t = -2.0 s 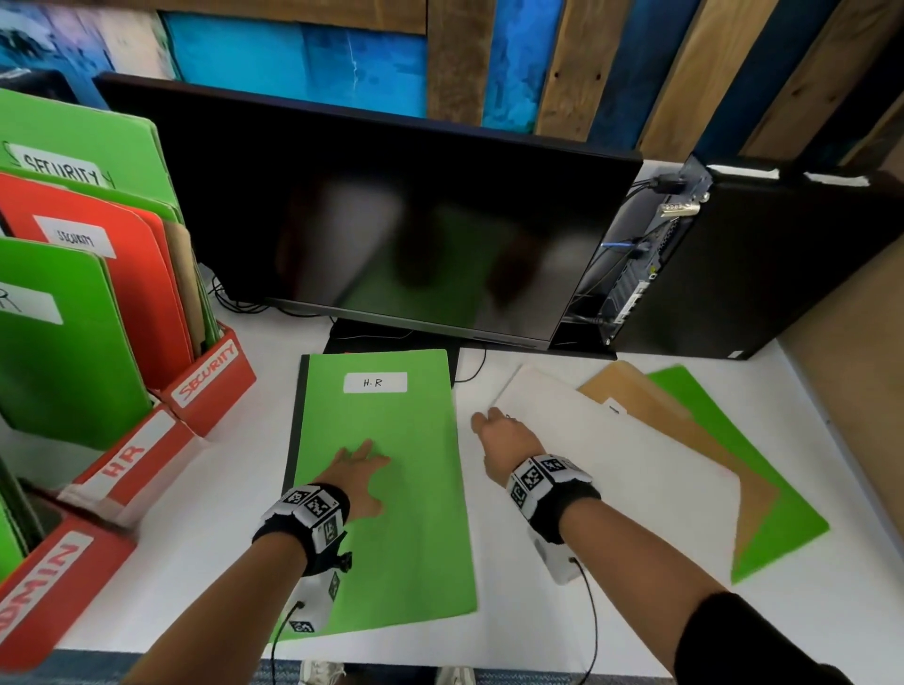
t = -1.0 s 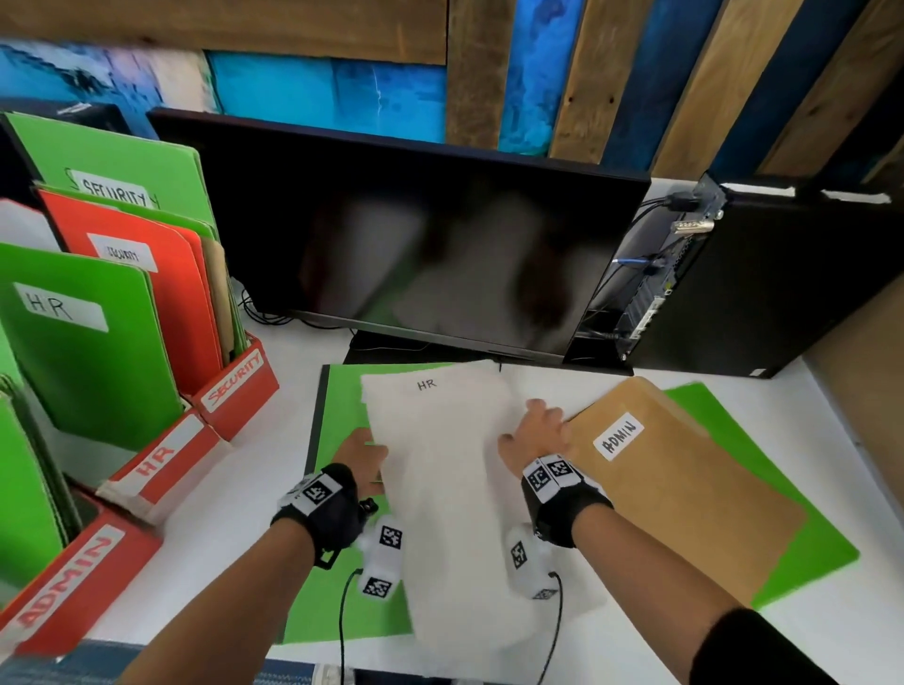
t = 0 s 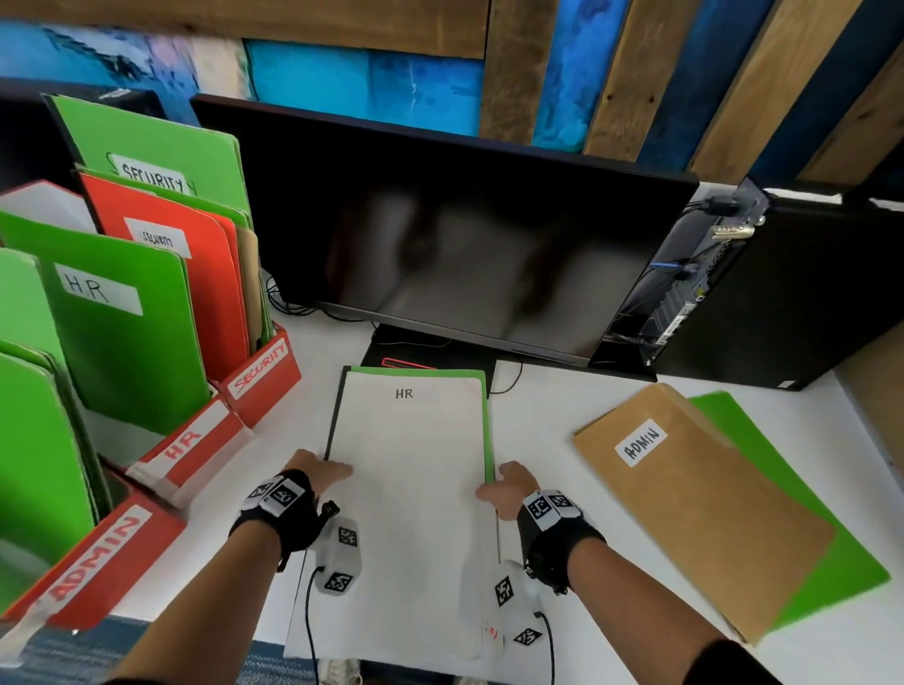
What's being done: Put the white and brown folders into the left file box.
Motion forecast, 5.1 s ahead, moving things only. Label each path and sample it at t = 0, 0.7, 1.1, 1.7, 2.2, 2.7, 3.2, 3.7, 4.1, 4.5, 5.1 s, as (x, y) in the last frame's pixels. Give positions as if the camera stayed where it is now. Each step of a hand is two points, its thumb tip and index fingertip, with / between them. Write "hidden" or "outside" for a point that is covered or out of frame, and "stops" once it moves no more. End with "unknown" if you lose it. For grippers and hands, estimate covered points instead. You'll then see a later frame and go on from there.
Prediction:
white HR folder: (405, 506) (392, 430) (391, 370) (342, 269) (261, 199) (145, 116) (116, 218) (88, 226) stops
green HR folder: (480, 410) (479, 328) (510, 306) (387, 83) outside outside outside outside outside stops
left hand: (350, 474)/(314, 467) (308, 439)/(293, 420) (309, 402)/(278, 366) (105, 242)/(76, 226) (140, 285)/(156, 246) (74, 275)/(100, 284) (97, 267)/(128, 273) (99, 267)/(139, 254) (129, 267)/(152, 252) (214, 270)/(225, 262) (505, 422)/(500, 419)
right hand: (480, 491)/(496, 475) (483, 438)/(475, 412) (465, 399)/(474, 369) (421, 285)/(413, 269) (337, 222)/(327, 195) (202, 220)/(190, 195) (169, 321)/(167, 305) (186, 348)/(175, 349) (207, 362)/(194, 366) (334, 383)/(327, 374) (655, 504)/(650, 457)

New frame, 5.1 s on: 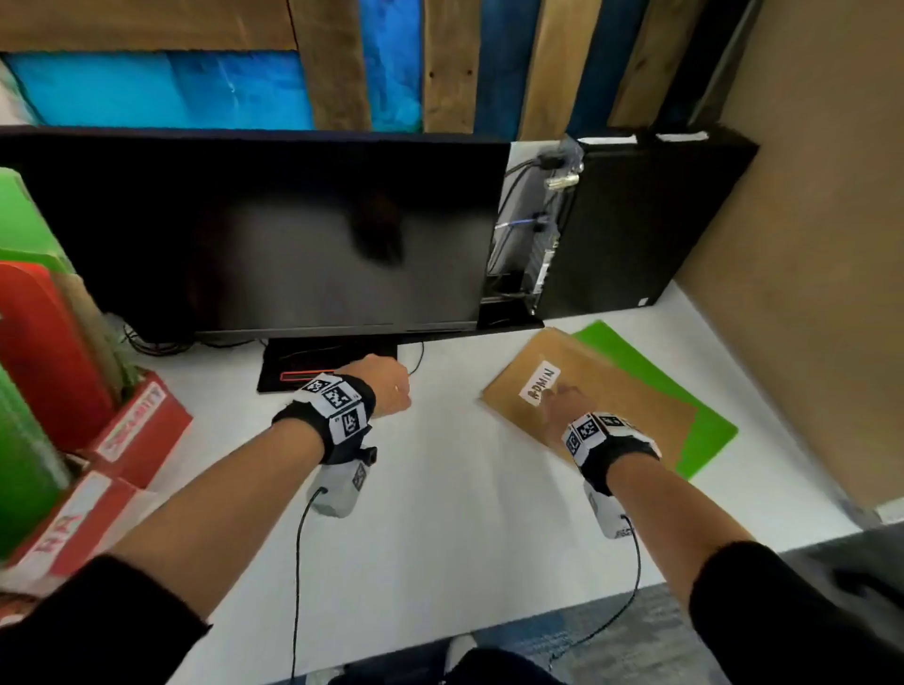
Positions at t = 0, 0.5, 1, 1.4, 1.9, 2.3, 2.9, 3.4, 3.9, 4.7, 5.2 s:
brown ADMIN folder: (593, 403) (585, 421) (557, 441) (579, 412) (645, 406) (577, 426) (482, 445) (350, 462) (315, 453) outside outside
brown SECURITY folder: hidden hidden hidden (533, 441) (539, 453) (532, 484) (425, 519) (278, 576) (409, 553) (346, 481) (346, 481)
left hand: (410, 399)/(406, 399) (503, 406)/(478, 388) (479, 395)/(475, 378) (516, 343)/(526, 326) (484, 394)/(472, 399) (490, 410)/(489, 409) (393, 406)/(402, 401) (252, 424)/(251, 415) (199, 408)/(210, 383) outside outside
right hand: (558, 432)/(547, 394) (589, 418)/(623, 370) (583, 425)/(627, 381) (613, 390)/(634, 373) (717, 360)/(718, 368) (642, 383)/(652, 387) (544, 414)/(552, 419) (419, 422)/(414, 415) (385, 398)/(387, 398) (96, 327)/(76, 321) outside

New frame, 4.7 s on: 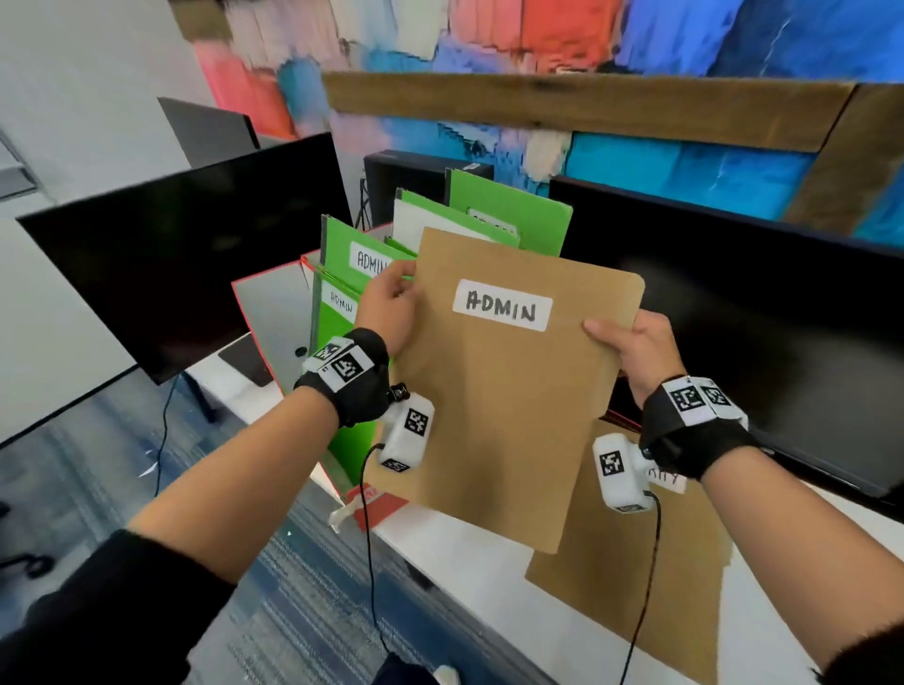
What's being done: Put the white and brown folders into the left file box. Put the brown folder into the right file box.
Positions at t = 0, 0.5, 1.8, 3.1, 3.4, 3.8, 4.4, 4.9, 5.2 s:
white HR folder: (431, 226) (431, 226) (431, 226) (431, 226) (431, 226) (431, 226) (431, 226) (414, 223) (397, 223)
green HR folder: (459, 216) (459, 216) (459, 216) (459, 216) (459, 216) (459, 216) (459, 216) (423, 196) (403, 199)
brown ADMIN folder: (494, 381) (386, 329) (355, 390) (372, 384) stops
brown SECURITY folder: (643, 558) (643, 558) (643, 558) (638, 544) (613, 535) (614, 478) (661, 379) (608, 313) (594, 291)
left hand: (415, 285)/(427, 273) (330, 243)/(343, 229) (371, 278)/(334, 265) (567, 492)/(554, 488) (544, 483)/(546, 490) (531, 443)/(532, 441) (530, 301)/(528, 280) (490, 244)/(514, 234) (458, 237)/(481, 236)
right hand: (586, 324)/(582, 316) (456, 308)/(453, 320) (485, 402)/(493, 381) (711, 558)/(735, 539) (683, 556)/(689, 539) (682, 487)/(680, 466) (736, 378)/(735, 378) (701, 309)/(696, 297) (699, 282)/(701, 267)

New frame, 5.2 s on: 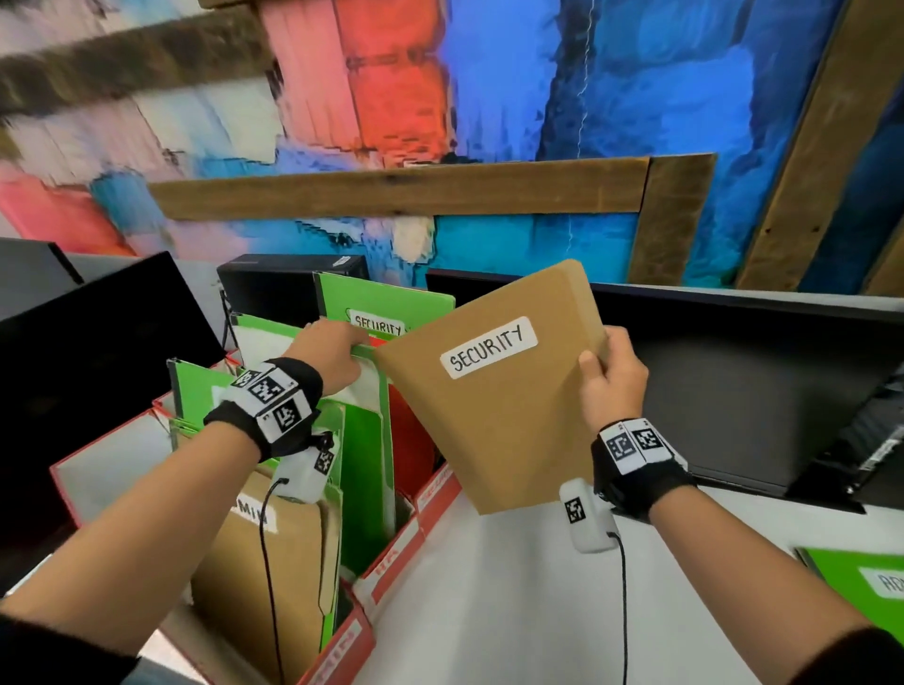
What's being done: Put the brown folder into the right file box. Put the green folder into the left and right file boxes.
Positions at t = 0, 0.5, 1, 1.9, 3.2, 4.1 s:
white HR folder: (268, 350) (281, 343) (278, 345) (289, 349) (346, 374) (346, 374)
green HR folder: (268, 326) (282, 320) (276, 319) (281, 321) (381, 354) hidden
brown SECURITY folder: (501, 393) (450, 352) (458, 328) (417, 417) (403, 423) (403, 423)
green ADMIN folder: (869, 593) (869, 593) (869, 593) (869, 593) (869, 593) outside
left hand: (343, 356)/(368, 346) (332, 362)/(349, 362) (350, 366)/(363, 356) (355, 368)/(381, 326) (632, 500)/(639, 465) outside/(840, 630)
right hand: (591, 352)/(588, 337) (557, 326)/(553, 315) (547, 329)/(545, 319) (434, 445)/(433, 440) (757, 594)/(755, 571) outside

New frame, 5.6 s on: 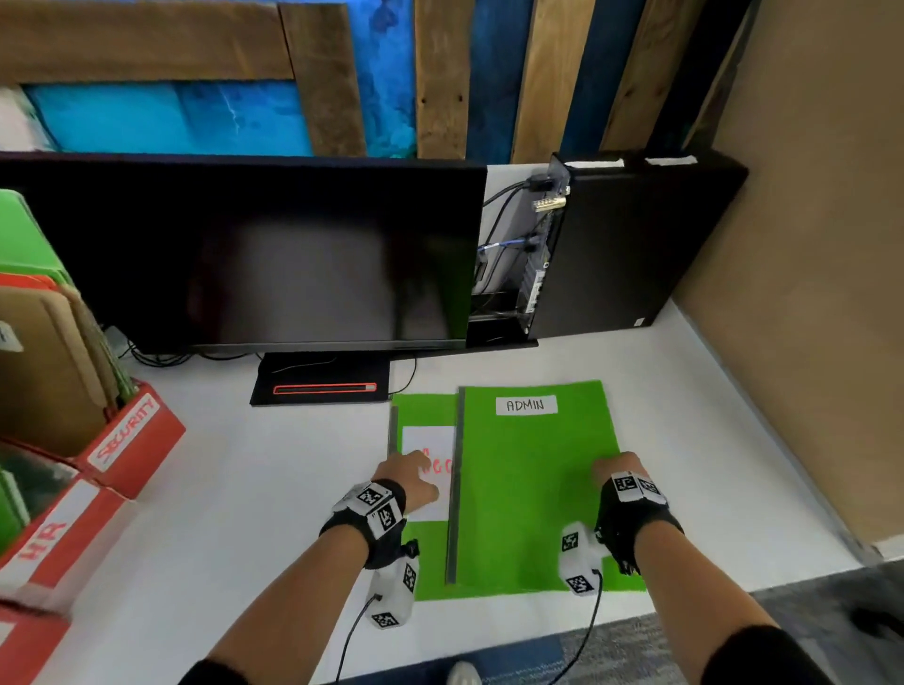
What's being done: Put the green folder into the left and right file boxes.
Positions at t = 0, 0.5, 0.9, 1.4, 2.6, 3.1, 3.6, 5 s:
green ADMIN folder: (537, 483) (557, 485) (530, 474) (467, 456) (182, 444) outside outside outside
green Security Protocol folder: (427, 487) (440, 494) (428, 470) (346, 471) (232, 607) (232, 607) (232, 607) (151, 556)
left hand: (431, 487)/(427, 463) (414, 479)/(386, 473) (408, 461)/(411, 449) (296, 458)/(298, 444) (21, 446)/(14, 438) outside outside outside
right hand: (596, 474)/(611, 473) (630, 470)/(642, 462) (607, 475)/(603, 482) (541, 444)/(535, 429) (266, 375)/(264, 358) outside/(6, 449) outside (161, 549)/(185, 526)

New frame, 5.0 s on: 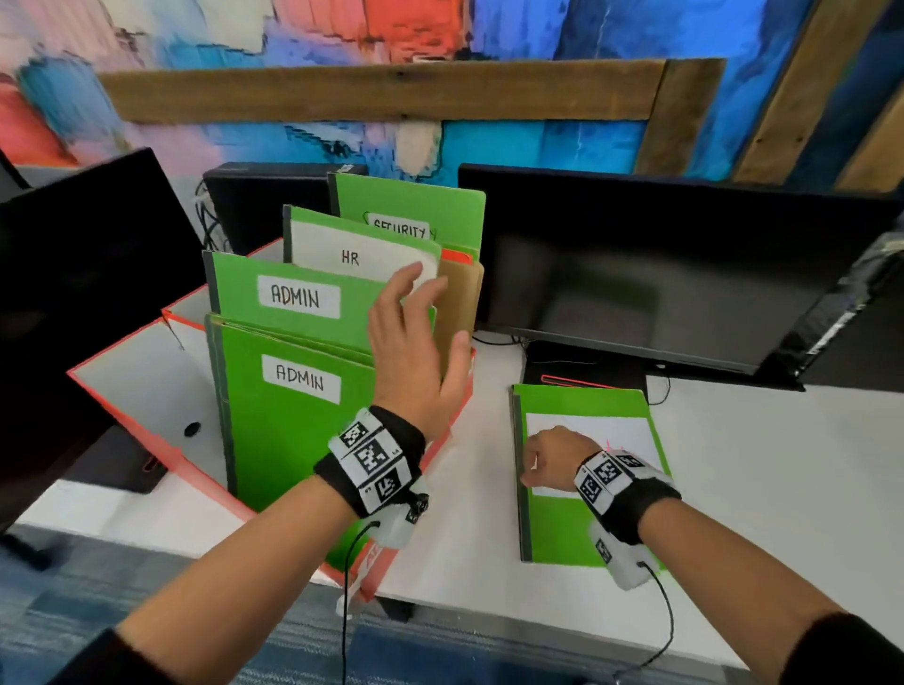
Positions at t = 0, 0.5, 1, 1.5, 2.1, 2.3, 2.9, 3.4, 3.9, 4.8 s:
white HR folder: (360, 260) (360, 260) (360, 260) (360, 260) (360, 260) (353, 263) (321, 255) (305, 253) (303, 257) (316, 258)
green HR folder: (381, 233) (381, 233) (381, 233) (381, 233) (381, 233) (365, 230) (319, 222) (312, 222) (306, 225) (317, 224)
green Security Protocol folder: (586, 473) (629, 466) (630, 463) (643, 466) (646, 343) (631, 300) (574, 235) (495, 223) (465, 221) (445, 294)
left hand: (460, 333)/(441, 286) (547, 443)/(533, 429) (539, 456)/(510, 445) (543, 444)/(534, 442) (513, 338)/(489, 320) (501, 279)/(483, 262) (444, 275)/(429, 262) (430, 266)/(416, 256) (425, 293)/(415, 255) (430, 286)/(421, 253)
right hand: (522, 478)/(527, 467) (697, 517)/(705, 509) (677, 500)/(677, 466) (662, 480)/(668, 453) (653, 361)/(642, 347) (659, 316)/(649, 299) (609, 258)/(600, 241) (526, 252)/(520, 254) (487, 262)/(506, 286) (462, 350)/(468, 354)

